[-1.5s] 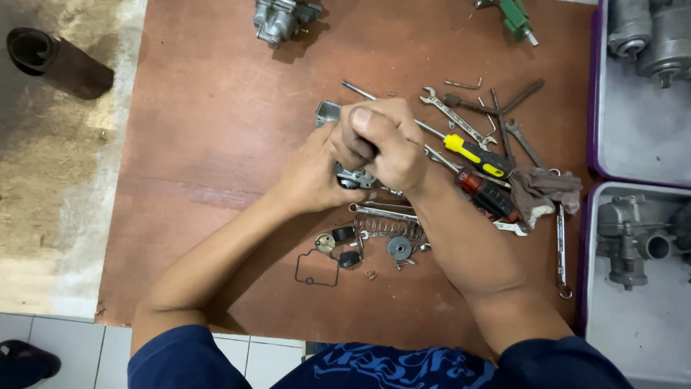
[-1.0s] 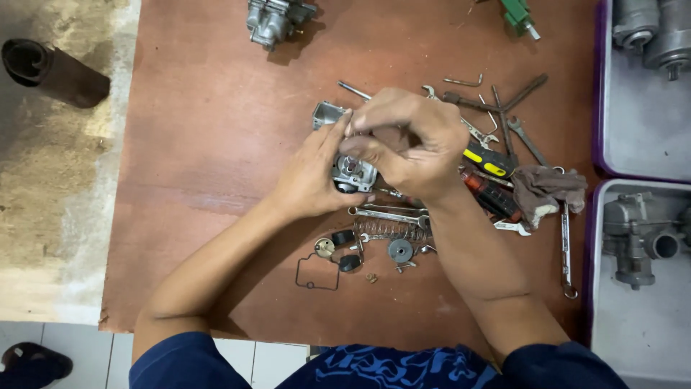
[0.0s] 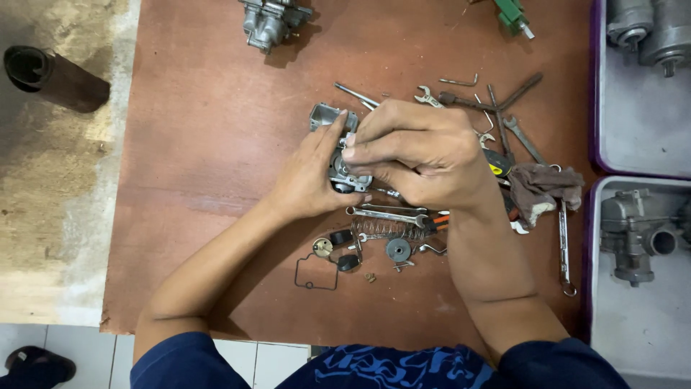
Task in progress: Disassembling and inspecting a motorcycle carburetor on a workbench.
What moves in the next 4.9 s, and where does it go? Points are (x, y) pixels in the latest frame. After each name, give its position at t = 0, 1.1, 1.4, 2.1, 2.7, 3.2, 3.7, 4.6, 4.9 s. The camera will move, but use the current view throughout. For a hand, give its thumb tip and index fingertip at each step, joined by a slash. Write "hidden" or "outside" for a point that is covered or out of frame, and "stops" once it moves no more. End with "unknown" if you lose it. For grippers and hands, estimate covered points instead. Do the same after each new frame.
right hand: (358, 167)/(352, 158) (370, 158)/(362, 140) (372, 160)/(356, 146) (356, 173)/(361, 153) (356, 183)/(360, 156) (356, 174)/(361, 157) (354, 169)/(356, 154) (353, 172)/(361, 161) (365, 173)/(362, 169)

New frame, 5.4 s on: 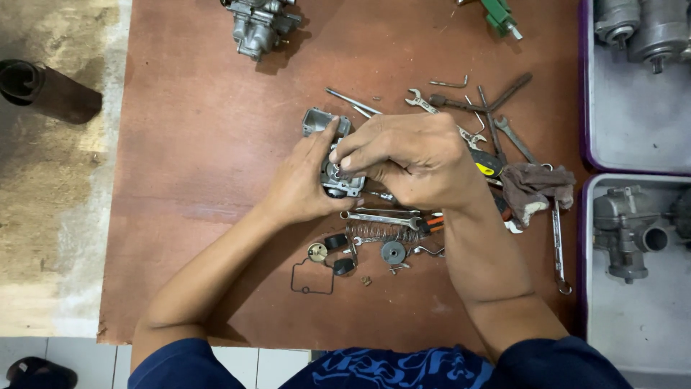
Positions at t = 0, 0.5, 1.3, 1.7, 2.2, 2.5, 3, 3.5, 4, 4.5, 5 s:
open grey carburetor body: (340, 174) (341, 182) (342, 175) (342, 177) (341, 178) (342, 176) (341, 176) (358, 191) (357, 190) stops
small clear-handled screwdriver with red shaft: hidden hidden (339, 168) (339, 171) (339, 172) (346, 164) (349, 161) (388, 145) (388, 148) (386, 150) (380, 153)
left hand: (353, 202)/(334, 122) (353, 203)/(334, 122) (354, 203)/(338, 121) (353, 205)/(337, 121) (353, 205)/(337, 121) (353, 204)/(337, 121) (356, 203)/(347, 135) (363, 216)/(358, 143) (357, 216)/(361, 144) (352, 216)/(361, 145) (350, 216)/(355, 152)
right hand: (356, 171)/(354, 169) (340, 183)/(325, 172) (348, 158)/(329, 153) (335, 166)/(321, 156) (338, 169)/(321, 155) (353, 163)/(333, 150) (356, 157)/(325, 126) (396, 141)/(382, 97) (393, 144)/(371, 102) (384, 148)/(366, 109) (379, 162)/(361, 127)

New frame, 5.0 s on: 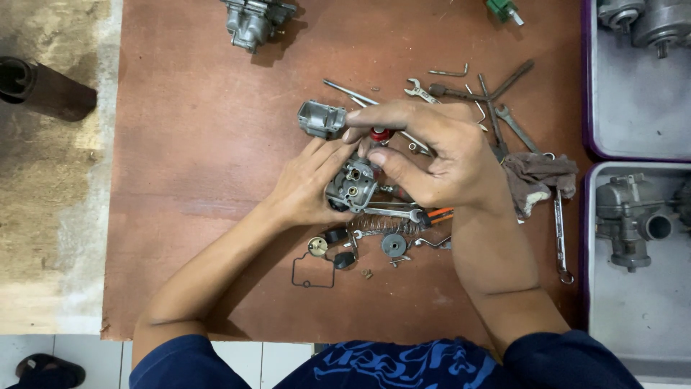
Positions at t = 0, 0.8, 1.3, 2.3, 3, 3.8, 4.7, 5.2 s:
open grey carburetor body: (351, 185) (346, 188) (346, 187) (343, 171) (337, 169) stops
small clear-handled screwdriver with red shaft: (377, 145) (361, 183) (355, 186) hidden (342, 187) (335, 186) (338, 178) (338, 174)
left hand: (348, 209)/(353, 143) (353, 205)/(354, 138) (349, 203)/(352, 131) (346, 200)/(348, 121) (349, 199)/(346, 119) (347, 193)/(341, 115) (348, 194)/(341, 112) (352, 194)/(336, 109)
right hand: (376, 155)/(356, 118) (347, 206)/(349, 179) (342, 206)/(341, 182) (359, 231)/(357, 218) (355, 195)/(332, 180) (344, 191)/(308, 157) (342, 189)/(318, 161) (365, 189)/(308, 165)

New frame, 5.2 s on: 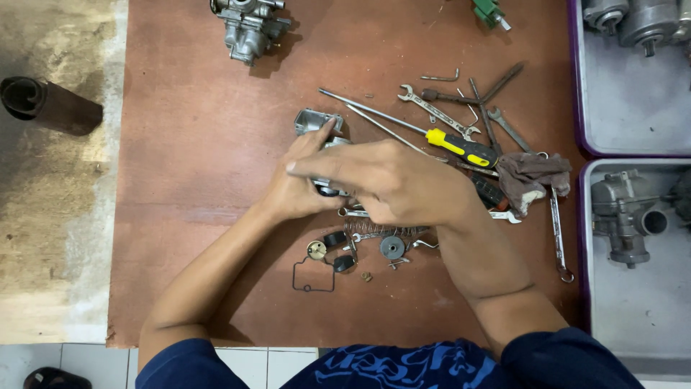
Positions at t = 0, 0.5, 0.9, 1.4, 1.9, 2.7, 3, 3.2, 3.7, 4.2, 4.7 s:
left hand: (348, 199)/(330, 116) (345, 199)/(333, 120) (344, 200)/(333, 119) (351, 204)/(334, 116) (350, 203)/(335, 120) (353, 199)/(337, 128) (350, 201)/(336, 121) (351, 202)/(336, 122) (351, 205)/(340, 145) (353, 201)/(340, 154) (353, 203)/(346, 158)
right hand: (356, 191)/(299, 168) (348, 183)/(303, 158) (360, 188)/(308, 171) (336, 162)/(300, 151) (332, 161)/(294, 169) (321, 127)/(338, 172) (317, 155)/(355, 183) (318, 170)/(361, 188) (314, 179)/(365, 188) (327, 140)/(321, 175) (302, 170)/(327, 192)

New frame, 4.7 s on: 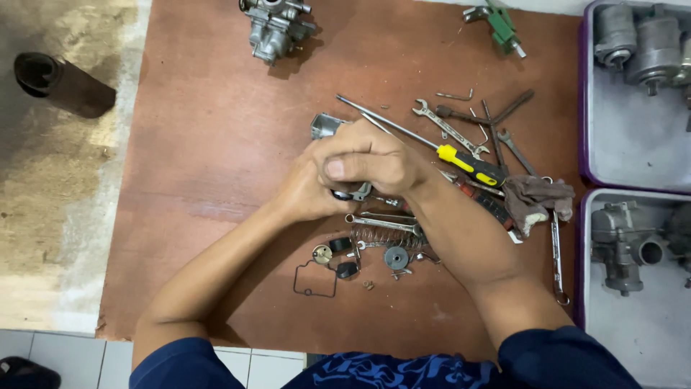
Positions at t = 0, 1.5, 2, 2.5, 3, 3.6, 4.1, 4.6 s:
open grey carburetor body: (350, 187) (361, 187) (361, 186) (362, 185) (362, 184) (357, 177) (347, 166) (362, 152)
small clear-handled screwdriver with red shaft: hidden (399, 164) (400, 163) (400, 162) (400, 161) hidden hidden (411, 155)
left hand: (361, 205)/(358, 160) (360, 209)/(370, 145) (359, 207)/(371, 144) (362, 206)/(371, 141) (362, 207)/(371, 138) (371, 199)/(356, 130) (354, 199)/(339, 151) (360, 170)/(311, 132)
right hand: (329, 166)/(348, 191) (370, 172)/(398, 168) (370, 169)/(400, 166) (368, 166)/(397, 166) (368, 166)/(396, 165) (376, 154)/(378, 147) (371, 160)/(357, 139) (368, 182)/(375, 94)

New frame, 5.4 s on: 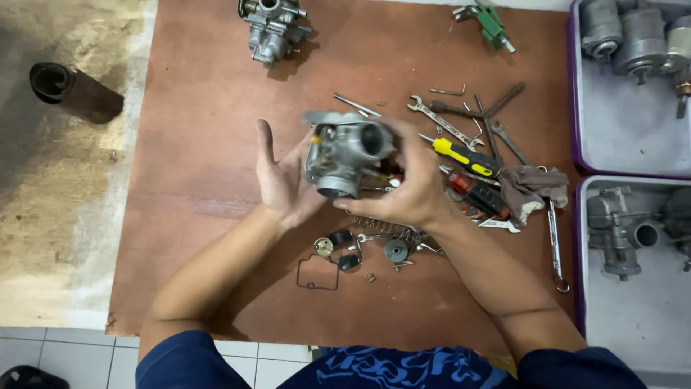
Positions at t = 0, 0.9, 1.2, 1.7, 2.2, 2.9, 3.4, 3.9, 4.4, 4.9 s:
open grey carburetor body: (345, 155) (417, 125) (402, 126) (385, 107) (373, 103) (375, 104) (371, 99) (334, 83) (339, 89) (300, 80)
small clear-handled screwdriver with red shaft: (393, 180) (438, 196) (429, 199) (429, 169) hidden hidden hidden (447, 138) (425, 150) (398, 144)
left hand: (254, 122)/(338, 109) (277, 96)/(347, 91) (327, 67)/(381, 65) (357, 65)/(366, 75) (342, 67)/(349, 79) (345, 73)/(345, 85) (340, 69)/(345, 78) (297, 61)/(321, 66) (302, 69)/(325, 74) (253, 59)/(293, 49)
right hand: (336, 204)/(374, 121) (494, 81)/(419, 134) (475, 80)/(409, 137) (432, 57)/(401, 91) (412, 57)/(399, 76) (419, 61)/(404, 92) (441, 73)/(416, 88) (492, 98)/(479, 87) (474, 129)/(448, 115) (403, 155)/(404, 136)

